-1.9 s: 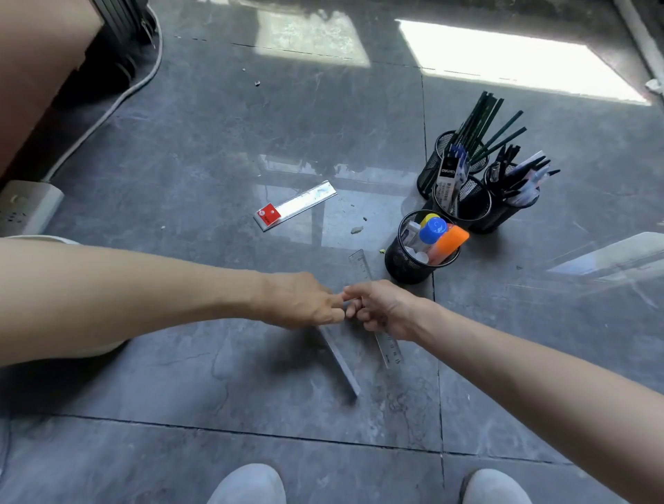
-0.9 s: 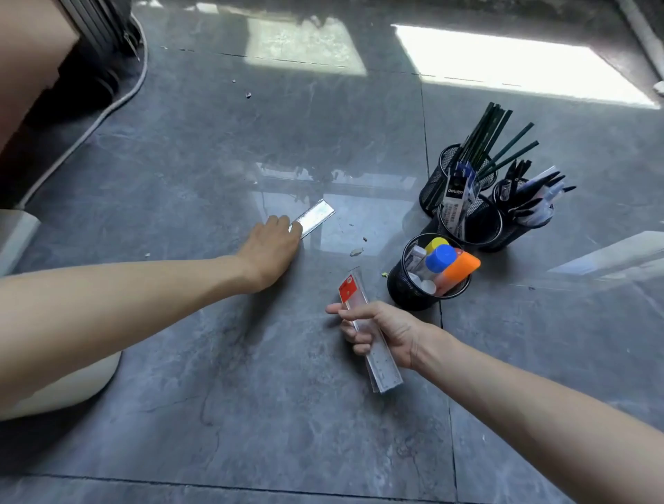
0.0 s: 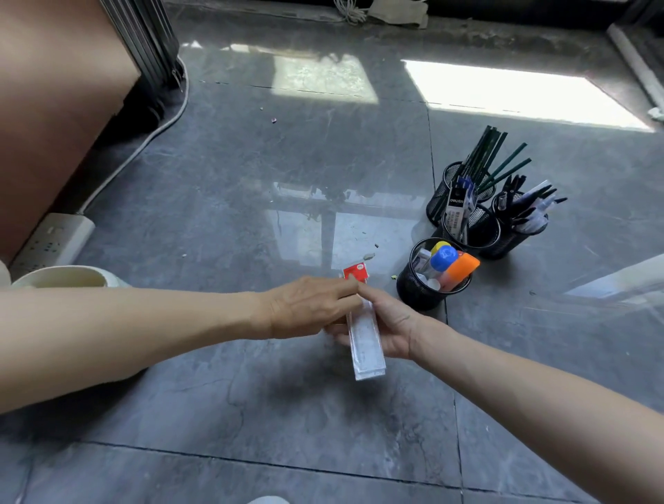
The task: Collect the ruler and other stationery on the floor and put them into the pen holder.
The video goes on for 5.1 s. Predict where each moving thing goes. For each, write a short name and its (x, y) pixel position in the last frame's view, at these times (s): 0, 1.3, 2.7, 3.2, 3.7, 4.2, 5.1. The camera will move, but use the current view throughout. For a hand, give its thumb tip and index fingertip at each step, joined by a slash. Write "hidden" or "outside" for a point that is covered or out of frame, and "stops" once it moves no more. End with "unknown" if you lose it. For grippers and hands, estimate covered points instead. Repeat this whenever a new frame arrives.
ruler in sleeve with red label: (362, 320) (435, 199) (440, 207) (456, 216) (462, 250) (445, 252) (442, 259)
left hand: (332, 314)/(345, 308) (418, 169)/(410, 161) (440, 177)/(437, 169) (469, 181)/(476, 172) (474, 226)/(484, 220) (467, 232)/(461, 229) (394, 230)/(394, 227)
right hand: (337, 280)/(325, 307) (445, 192)/(440, 205) (459, 257)/(446, 247) (456, 257)/(445, 250) (475, 256)/(469, 254) (466, 262)/(456, 254) (436, 328)/(443, 312)

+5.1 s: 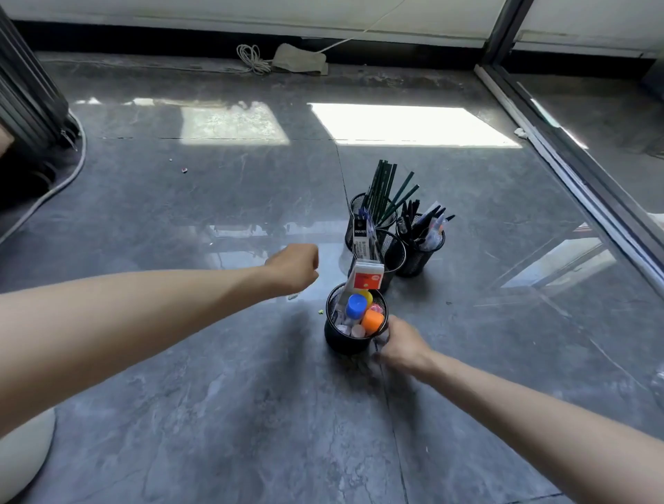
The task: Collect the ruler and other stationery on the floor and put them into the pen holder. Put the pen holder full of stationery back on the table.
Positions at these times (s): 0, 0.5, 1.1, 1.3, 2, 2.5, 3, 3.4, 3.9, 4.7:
ruler in sleeve with red label: (360, 288) (362, 287) (386, 286) (379, 285) (238, 314) (172, 331) (221, 310) (274, 282) (304, 251) (218, 196)
black mesh pen holder with glue sticks and orange highlighter: (354, 321) (354, 312) (373, 316) (367, 318) (220, 359) (152, 384) (206, 363) (270, 324) (306, 295) (227, 233)
black mesh pen holder with pen refill packets: (381, 260) (381, 260) (381, 260) (381, 260) (381, 260) (381, 260) (381, 260) (381, 260) (376, 262) (316, 230)
left hand: (310, 267)/(311, 264) (293, 291)/(294, 291) (318, 310)/(319, 309) (301, 311)/(307, 311) (148, 331)/(150, 331) outside (141, 348)/(132, 341) (249, 317)/(271, 324) (287, 290)/(297, 296) (209, 243)/(231, 254)
right hand: (366, 356)/(371, 339) (341, 350)/(357, 314) (356, 347)/(373, 312) (347, 348)/(366, 310) (228, 391)/(235, 339) (175, 409)/(177, 369) (215, 391)/(219, 353) (269, 354)/(299, 303) (357, 286)/(372, 272) (296, 231)/(317, 228)

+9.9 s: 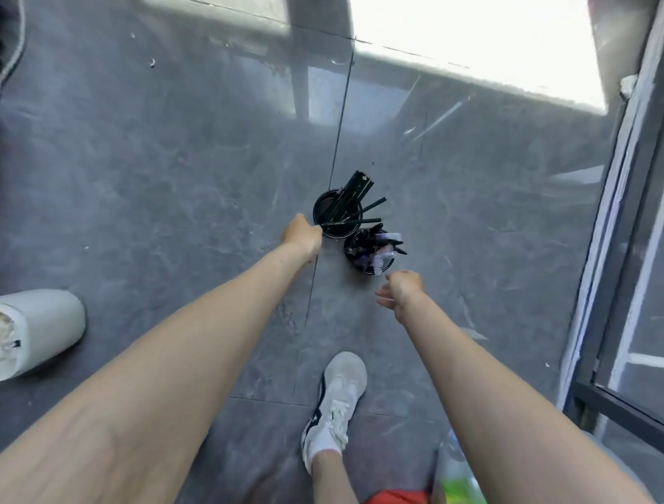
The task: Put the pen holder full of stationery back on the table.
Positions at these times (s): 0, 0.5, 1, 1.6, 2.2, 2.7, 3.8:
black mesh pen holder with green pencils: (337, 213) (323, 219) (13, 200) hidden hidden hidden hidden
left hand: (313, 227)/(308, 221) (297, 229)/(298, 222) outside/(3, 246) unknown
right hand: (390, 279)/(386, 276) (396, 272)/(398, 264) (418, 309)/(388, 271) unknown

